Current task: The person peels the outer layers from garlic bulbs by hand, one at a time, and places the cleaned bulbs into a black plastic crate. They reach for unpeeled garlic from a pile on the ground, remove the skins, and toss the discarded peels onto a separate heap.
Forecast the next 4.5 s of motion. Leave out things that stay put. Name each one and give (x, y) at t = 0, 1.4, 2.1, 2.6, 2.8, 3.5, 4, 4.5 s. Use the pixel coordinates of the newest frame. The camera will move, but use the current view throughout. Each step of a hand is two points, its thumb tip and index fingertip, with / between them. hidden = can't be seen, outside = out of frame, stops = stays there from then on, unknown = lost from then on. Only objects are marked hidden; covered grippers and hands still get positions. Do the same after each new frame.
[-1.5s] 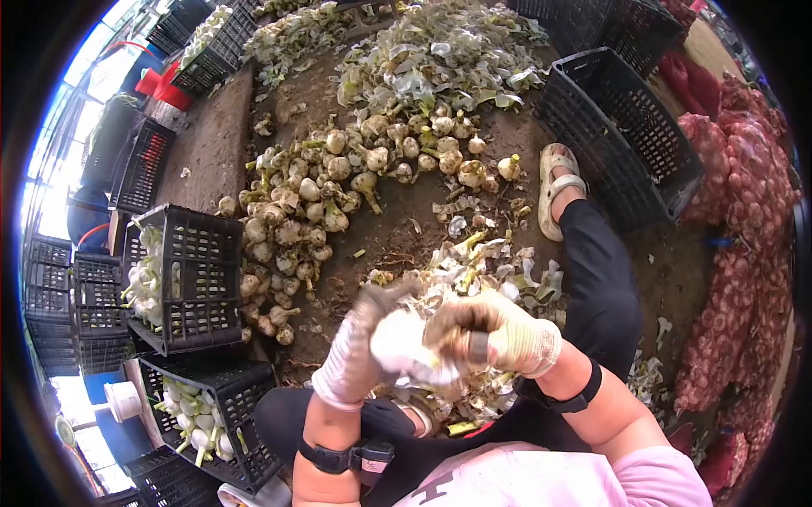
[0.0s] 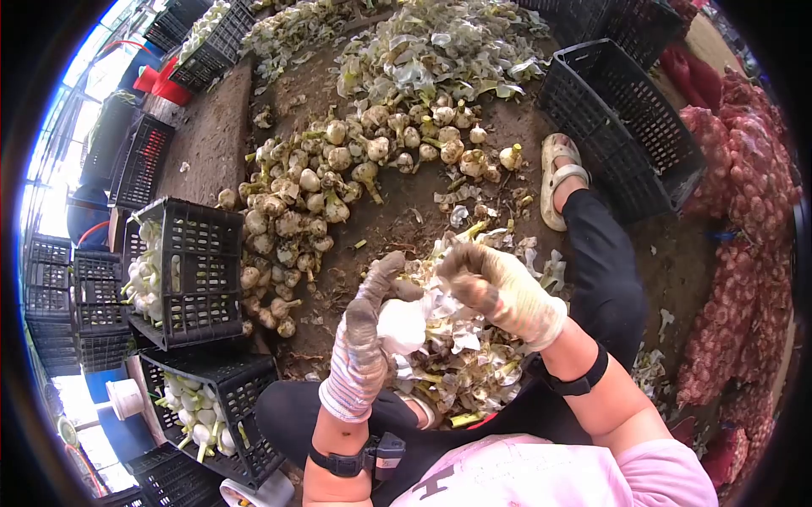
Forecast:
garlic bulb: (401, 326) (201, 362) hidden hidden hidden hidden hidden hidden
small garlic bulb with green stem: hidden hidden hidden (424, 214) (458, 278) (419, 324) (423, 319) (418, 293)
left hand: (363, 308)/(406, 263) (198, 368)/(199, 349) (334, 187)/(326, 166) (457, 236)/(426, 196) (481, 305)/(464, 242) (419, 343)/(417, 284) (451, 319)/(403, 263) (431, 308)/(413, 261)
right hand: (449, 284)/(439, 271) (419, 349)/(398, 329) (476, 317)/(485, 294) (470, 246)/(460, 266) (503, 247)/(456, 283) (463, 355)/(434, 330) (458, 308)/(437, 299) (456, 309)/(427, 288)

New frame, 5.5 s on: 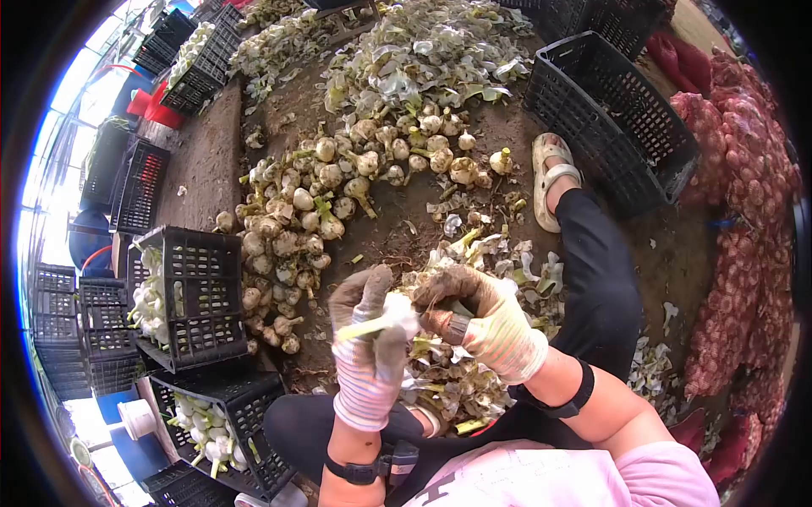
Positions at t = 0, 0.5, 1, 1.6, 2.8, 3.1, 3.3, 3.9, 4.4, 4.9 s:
small garlic bulb with green stem: (398, 316) (380, 328) (137, 323) hidden hidden hidden hidden hidden hidden hidden
small garlic bulb with thin stem: hidden hidden hidden (321, 246) (413, 339) (396, 341) (393, 343) (394, 360) (409, 287) (339, 305)
left hand: (402, 331)/(380, 280) (360, 345)/(354, 306) (138, 323)/(149, 298) (321, 251)/(311, 235) (422, 364)/(405, 304) (400, 363)/(399, 301) (366, 340)/(393, 294) (367, 350)/(372, 271) (458, 339)/(401, 261) (283, 309)/(317, 273)
right hand: (429, 320)/(425, 299) (451, 271)/(437, 260) (449, 356)/(406, 328) (437, 326)/(411, 293) (431, 327)/(418, 325) (428, 313)/(425, 336) (425, 347)/(409, 341) (428, 350)/(409, 334) (436, 321)/(419, 297) (508, 244)/(495, 218)

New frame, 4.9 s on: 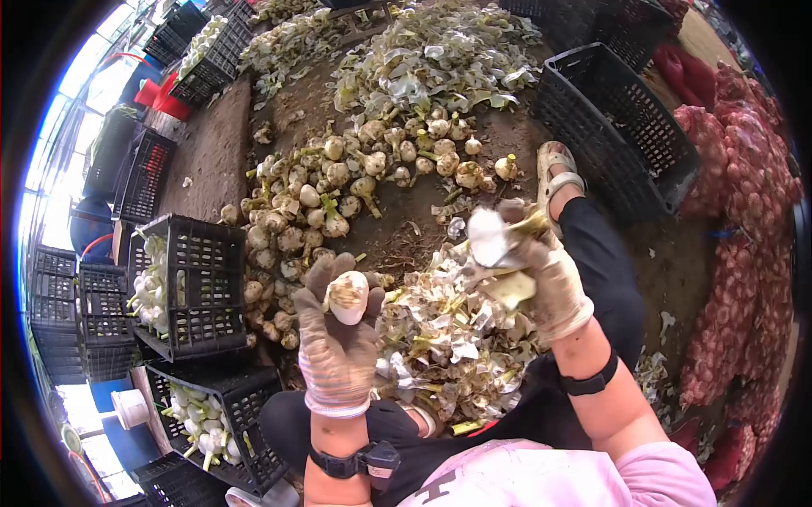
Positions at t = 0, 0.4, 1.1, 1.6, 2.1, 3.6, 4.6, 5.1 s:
small garlic bulb with thin stem: (348, 297) (401, 306) (398, 310) (414, 317) (176, 311) hidden hidden hidden
large garlic bulb with long stem: hidden hidden hidden hidden hidden (434, 341) (401, 303) (389, 344)
left hand: (292, 297)/(327, 264) (364, 313)/(396, 274) (323, 306)/(380, 274) (399, 331)/(395, 287) (159, 321)/(167, 306) (445, 349)/(433, 315) (385, 308)/(391, 278) (347, 341)/(387, 283)
right hand: (514, 243)/(502, 218) (427, 346)/(437, 314) (429, 322)/(420, 278) (484, 249)/(468, 239) (421, 349)/(421, 346) (448, 297)/(428, 291) (438, 322)/(415, 311) (474, 279)/(448, 242)

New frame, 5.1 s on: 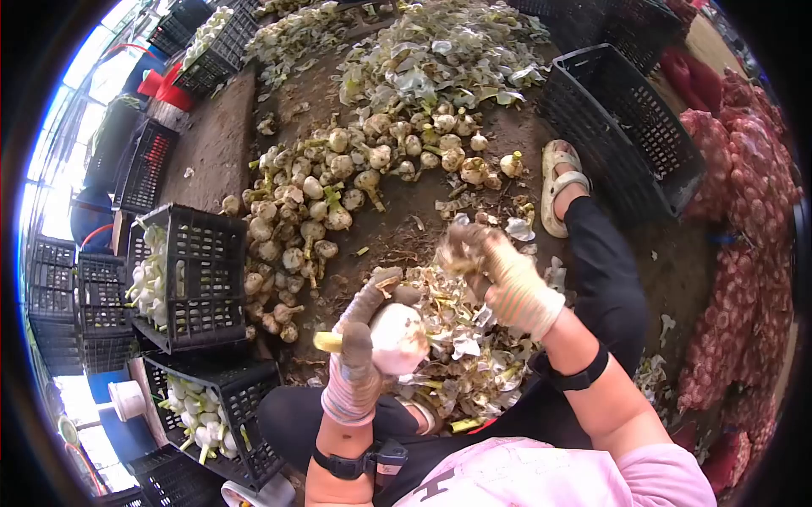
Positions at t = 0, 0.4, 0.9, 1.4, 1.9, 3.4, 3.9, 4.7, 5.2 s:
large garlic bulb with long stem: (395, 338) (402, 335) (420, 345) (414, 334) (424, 336) (388, 347) (398, 346) (405, 321) (395, 338)
left hand: (353, 335)/(393, 276) (436, 371)/(405, 294) (434, 368)/(410, 274) (454, 354)/(396, 302) (445, 347)/(408, 305) (379, 346)/(363, 267) (348, 334)/(417, 295) (403, 322)/(404, 281) (333, 297)/(406, 281)
right hand: (480, 275)/(455, 237) (444, 333)/(438, 287) (456, 316)/(426, 319) (452, 311)/(429, 290) (450, 311)/(426, 281) (459, 279)/(413, 288) (537, 264)/(479, 230) (418, 351)/(429, 335) (433, 332)/(427, 295)

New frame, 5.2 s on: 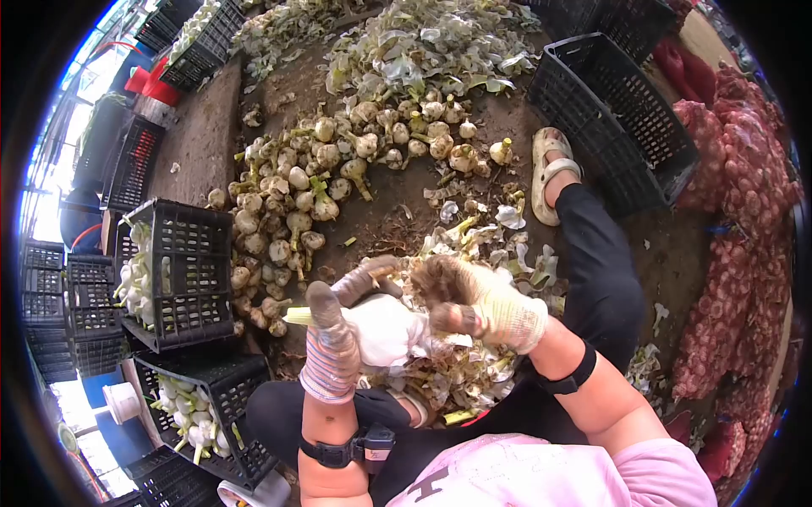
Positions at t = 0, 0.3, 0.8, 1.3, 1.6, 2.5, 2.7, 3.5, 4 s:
large garlic bulb with long stem: (382, 330) (391, 296) (402, 294) (365, 313) (183, 394) hidden hidden hidden hidden
garlic bulb with thick green stem: hidden hidden hidden hidden hidden (291, 254) (326, 275) (399, 336) (360, 317)
left hand: (314, 287)/(392, 270) (363, 280)/(380, 263) (365, 306)/(392, 252) (337, 345)/(347, 285) (178, 390)/(165, 378) (304, 260)/(291, 241) (357, 305)/(322, 251) (424, 345)/(386, 308) (319, 307)/(360, 274)
right hand: (422, 323)/(415, 284) (421, 330)/(414, 287) (445, 330)/(440, 245) (427, 310)/(413, 287) (421, 338)/(427, 321) (402, 278)/(390, 271) (413, 266)/(385, 283) (426, 310)/(416, 319) (434, 303)/(400, 301)

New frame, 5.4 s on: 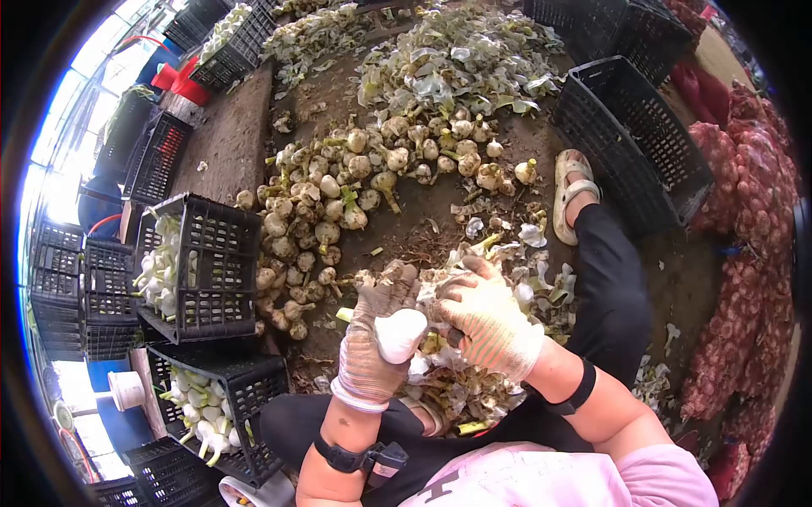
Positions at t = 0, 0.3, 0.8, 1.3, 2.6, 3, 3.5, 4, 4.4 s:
garlic bulb with thick green stem: (400, 335) (341, 306) (261, 340) hidden hidden hidden hidden hidden hidden
garlic bulb with long pale stem: (364, 280) (364, 280) (364, 280) (358, 279) (435, 347) (435, 349) (408, 337) (416, 318) (382, 338)
left hand: (365, 290)/(396, 269) (293, 288)/(336, 260) (234, 335)/(256, 315) (353, 278)/(341, 267) (448, 349)/(433, 328) (450, 351)/(427, 326) (389, 321)/(402, 301) (401, 294)/(425, 285) (359, 326)/(369, 258)
right hand: (465, 333)/(435, 309) (461, 367)/(432, 361) (442, 347)/(425, 338) (423, 352)/(428, 328) (451, 321)/(452, 333) (454, 330)/(460, 334) (474, 312)/(437, 299) (468, 329)/(437, 316) (475, 337)/(459, 291)

